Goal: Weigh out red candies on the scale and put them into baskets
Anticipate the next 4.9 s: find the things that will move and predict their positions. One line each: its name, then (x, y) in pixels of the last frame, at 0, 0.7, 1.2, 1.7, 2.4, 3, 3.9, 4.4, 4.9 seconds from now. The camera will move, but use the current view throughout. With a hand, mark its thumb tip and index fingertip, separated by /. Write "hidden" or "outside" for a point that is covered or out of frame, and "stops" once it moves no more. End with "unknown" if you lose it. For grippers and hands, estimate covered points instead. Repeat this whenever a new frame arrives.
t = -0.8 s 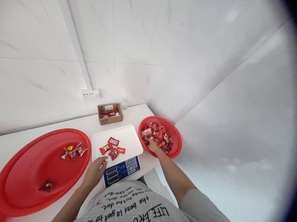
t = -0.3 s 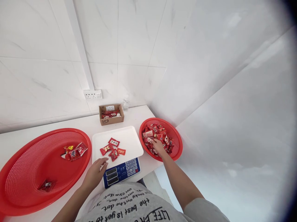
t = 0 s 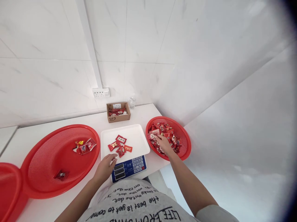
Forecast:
red candy with round white emblem: (153, 137) (125, 152) (119, 160) (120, 162) (123, 164) (152, 152) (118, 136) stops
left hand: (116, 159)/(118, 156) (122, 155)/(123, 153) (127, 157)/(129, 160) (127, 159)/(128, 163) (128, 163)/(128, 167) (121, 162)/(120, 166) (120, 163)/(119, 165) (119, 155)/(120, 146) (129, 157)/(128, 140)
right hand: (155, 136)/(154, 140) (134, 144)/(134, 147) (130, 158)/(129, 162) (131, 159)/(132, 164) (133, 160)/(134, 167) (154, 141)/(153, 144) (133, 142)/(132, 135) (129, 151)/(126, 144) (133, 145)/(129, 139)

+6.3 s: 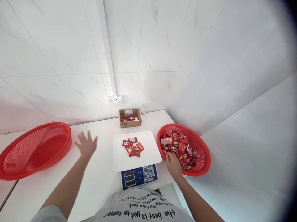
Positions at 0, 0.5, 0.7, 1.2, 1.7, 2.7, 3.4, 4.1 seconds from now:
red plastic mesh basket: (35, 150) (53, 154) (75, 149) (86, 142) stops
red candy with round white emblem: (133, 140) (133, 140) (133, 140) (133, 140) (133, 140) hidden (131, 144) (84, 140)
red candy with white label: (126, 143) (126, 143) (126, 143) (126, 143) (128, 141) hidden (127, 147) (92, 144)
red candy with gold print: (129, 149) (129, 149) (129, 149) (129, 149) (131, 150) (133, 153) (134, 155) (134, 156)
small dark red candy: (135, 152) (135, 152) (135, 152) (135, 152) (137, 153) (139, 149) (102, 142) (102, 142)
left hand: (96, 136)/(88, 132) (84, 150)/(84, 147) (104, 150)/(104, 146) (110, 145)/(110, 140) (134, 156)/(136, 149) (130, 150)/(135, 143) (128, 149)/(129, 146) (134, 153)/(134, 142)
right hand: (167, 155)/(164, 154) (167, 155)/(164, 154) (167, 155)/(164, 155) (167, 155)/(164, 156) (167, 155)/(164, 155) (140, 156)/(141, 145) (159, 149)/(157, 145) (161, 150)/(161, 148)

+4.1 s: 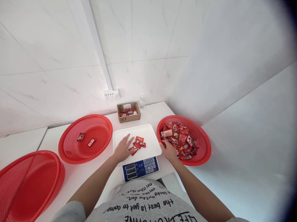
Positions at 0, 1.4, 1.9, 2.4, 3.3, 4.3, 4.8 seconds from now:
red candy with gold print: (134, 150) (97, 148) stops
left hand: (134, 148)/(133, 137) (87, 138)/(83, 136) (93, 139)/(90, 138) (121, 140)/(119, 136) (151, 142)/(148, 141) (151, 148)/(148, 147) (147, 146)/(144, 145)

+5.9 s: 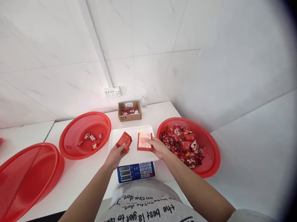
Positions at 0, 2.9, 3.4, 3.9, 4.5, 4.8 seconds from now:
flat pink and red packet: (145, 141) (136, 143) stops
small red sachet: hidden hidden hidden (183, 143) (179, 145) (179, 139)
right hand: (144, 138)/(143, 137) (179, 161)/(179, 147) (180, 160)/(180, 147) (186, 154)/(183, 153) (181, 147)/(181, 146) (181, 142)/(180, 142)

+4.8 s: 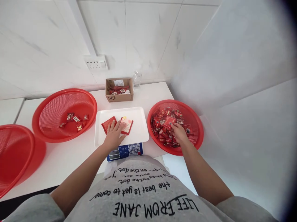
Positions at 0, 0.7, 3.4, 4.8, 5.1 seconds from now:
flat pink and red packet: (126, 126) (126, 126) hidden hidden (123, 134)
small red sachet: (169, 122) (150, 119) hidden (122, 119) (122, 119)
right hand: (171, 125)/(170, 125) (152, 121)/(152, 119) unknown

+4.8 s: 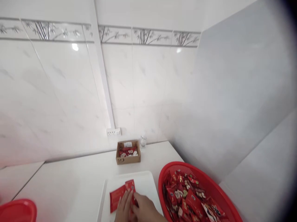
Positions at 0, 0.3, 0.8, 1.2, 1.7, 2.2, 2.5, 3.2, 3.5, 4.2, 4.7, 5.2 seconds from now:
large red pillow packet: (117, 197) (117, 197) (117, 197) (120, 198) (119, 196) (114, 190) (114, 190) (119, 190) (118, 189) (118, 198) (118, 198) (117, 194)
right hand: (134, 205)/(131, 202) (139, 210)/(136, 204) (174, 198)/(173, 196) (180, 205)/(180, 195) (171, 212)/(170, 205) stops

